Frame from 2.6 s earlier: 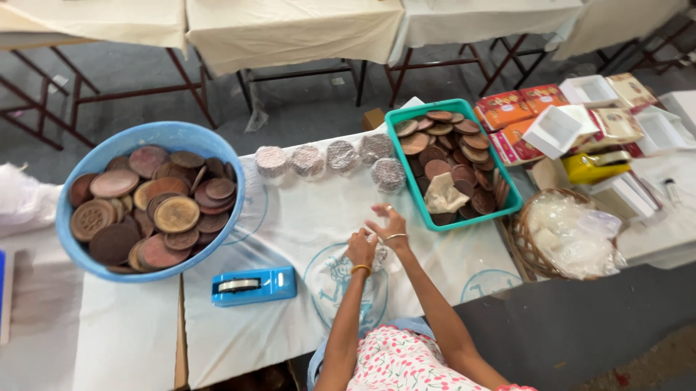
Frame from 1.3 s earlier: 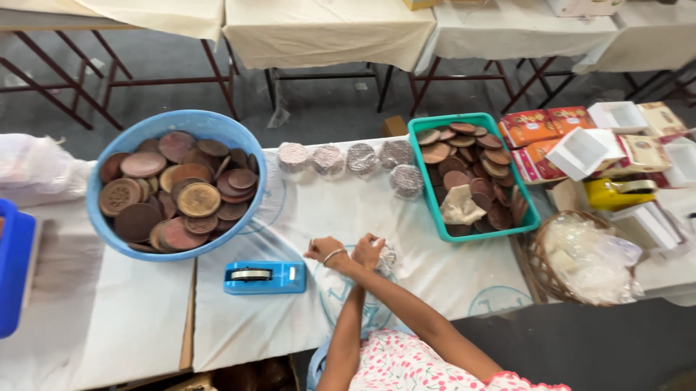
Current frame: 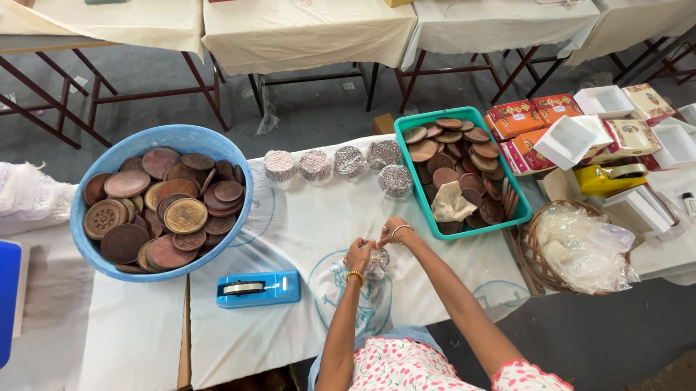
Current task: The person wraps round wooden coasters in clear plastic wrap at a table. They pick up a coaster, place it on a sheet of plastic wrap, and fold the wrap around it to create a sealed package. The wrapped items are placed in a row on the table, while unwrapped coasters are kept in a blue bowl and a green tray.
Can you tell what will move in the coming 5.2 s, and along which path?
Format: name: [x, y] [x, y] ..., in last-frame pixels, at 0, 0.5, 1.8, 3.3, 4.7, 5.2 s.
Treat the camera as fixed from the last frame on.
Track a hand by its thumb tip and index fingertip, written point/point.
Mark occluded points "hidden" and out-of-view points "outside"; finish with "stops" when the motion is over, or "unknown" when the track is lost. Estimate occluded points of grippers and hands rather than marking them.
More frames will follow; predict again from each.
plastic-wrapped coaster stack: [375, 261] [375, 266] [365, 261] [369, 231] [356, 195] [353, 186]
left hand: [374, 239]/[370, 243] [373, 243]/[369, 247] [370, 254]/[362, 259] [364, 229]/[367, 226] [359, 189]/[344, 195] unknown
right hand: [376, 248]/[384, 241] [377, 247]/[384, 248] [382, 255]/[377, 254] [382, 247]/[372, 235] [367, 263]/[383, 252] unknown

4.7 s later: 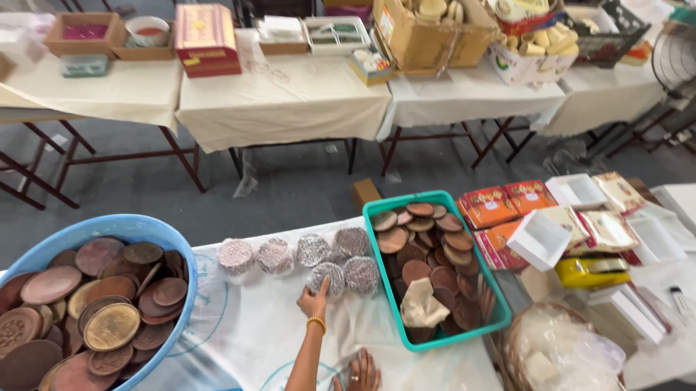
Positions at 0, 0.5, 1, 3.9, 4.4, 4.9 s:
beige wiping cloth: [422, 305] [422, 305] [422, 305] [422, 305] [409, 311] [408, 298]

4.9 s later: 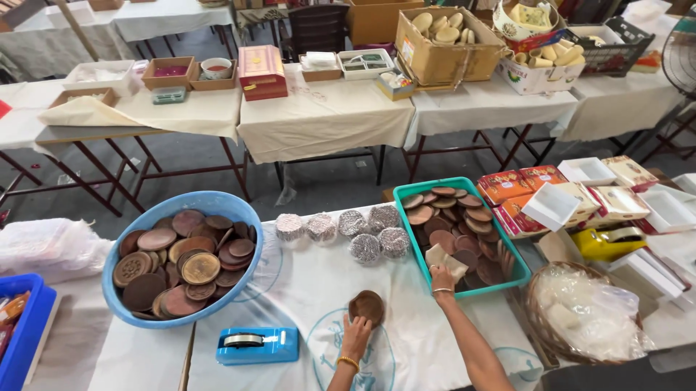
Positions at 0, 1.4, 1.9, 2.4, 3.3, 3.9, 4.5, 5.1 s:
brown wooden coaster holder: [367, 308] [377, 295] [385, 279] [377, 265] [379, 275] [397, 284] [401, 275] [381, 293]
beige wiping cloth: [445, 264] [384, 280] [401, 268] [398, 283] [380, 270] [407, 275] [412, 292] [365, 303]
left hand: [364, 330]/[368, 324] [374, 299]/[378, 293] [363, 282]/[377, 280] [366, 278]/[375, 275] [366, 284]/[373, 276] [382, 282]/[390, 282] [388, 292]/[384, 285] [366, 306]/[363, 286]
right hand: [433, 270]/[433, 270] [385, 280]/[381, 273] [408, 254]/[388, 254] [375, 276]/[393, 255] [372, 286]/[367, 268] [420, 256]/[395, 258] [418, 270]/[397, 269] [377, 284]/[375, 282]

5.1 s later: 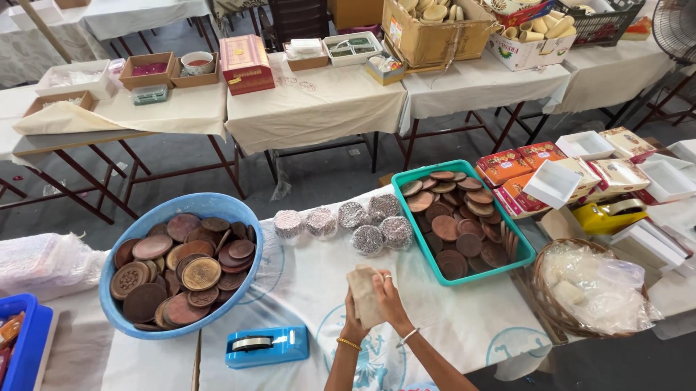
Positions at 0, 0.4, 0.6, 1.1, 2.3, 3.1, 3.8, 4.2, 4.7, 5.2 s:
brown wooden coaster holder: [381, 284] [369, 296] [372, 292] [376, 294] [377, 302] [374, 300] [370, 299] [368, 300] [368, 307] [373, 306]
beige wiping cloth: [365, 295] [375, 279] [374, 292] [378, 278] [383, 298] [384, 304] [370, 278] [375, 302] hidden hidden
left hand: [366, 298]/[362, 278] [352, 278]/[375, 275] [355, 281]/[364, 268] [368, 283]/[369, 264] [364, 280]/[381, 278] [367, 285]/[371, 272] [357, 286]/[368, 272] [351, 289]/[359, 274] [363, 296]/[360, 281] [360, 289]/[369, 279]
right hand: [376, 276]/[374, 273] [378, 282]/[378, 269] [370, 296]/[367, 297] [385, 281]/[376, 278] [396, 297]/[396, 292] [383, 315]/[380, 313] [376, 287]/[373, 279] [373, 313]/[368, 302] [377, 304]/[372, 299] [377, 294]/[376, 287]

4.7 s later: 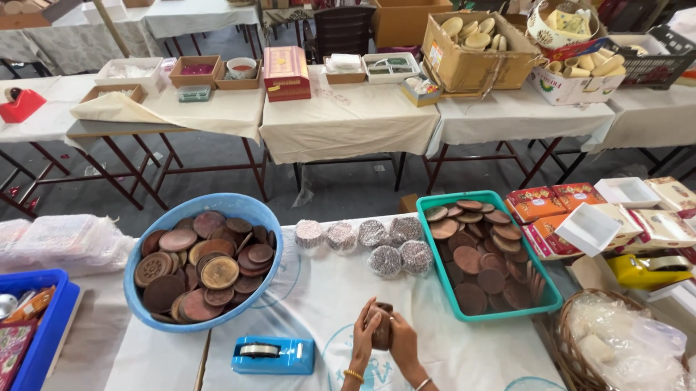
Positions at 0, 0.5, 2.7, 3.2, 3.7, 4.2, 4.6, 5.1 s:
brown wooden coaster holder: [381, 326] [385, 325] hidden [375, 306] [383, 304] [381, 300] [380, 303] [375, 300]
right hand: [389, 324]/[385, 318] [391, 314]/[390, 307] [372, 295]/[375, 290] [378, 309]/[379, 297] [381, 298]/[382, 295] [387, 303]/[385, 294] [379, 302]/[377, 293] [383, 311]/[380, 304]

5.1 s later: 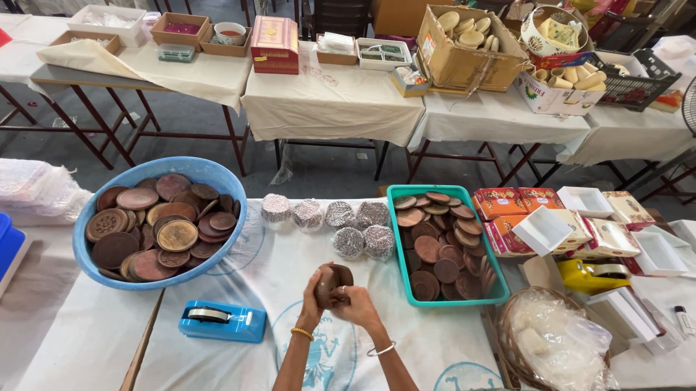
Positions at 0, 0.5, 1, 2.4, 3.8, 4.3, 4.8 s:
brown wooden coaster holder: [333, 286] [338, 292] [340, 295] [340, 294] [345, 292] [353, 296] [353, 290]
beige wiping cloth: [338, 293] [344, 308] [344, 306] [345, 328] [358, 284] [392, 275] [361, 270]
left hand: [317, 271]/[332, 263] [323, 275]/[337, 269] [322, 275]/[341, 272] [326, 277]/[340, 271] [322, 274]/[347, 277] [328, 275]/[342, 280] [349, 281]/[353, 281]
right hand: [339, 297]/[337, 290] [347, 284]/[345, 276] [335, 299]/[334, 291] [337, 309]/[334, 302] [347, 287]/[348, 277] [383, 272]/[392, 269] [357, 278]/[353, 266]

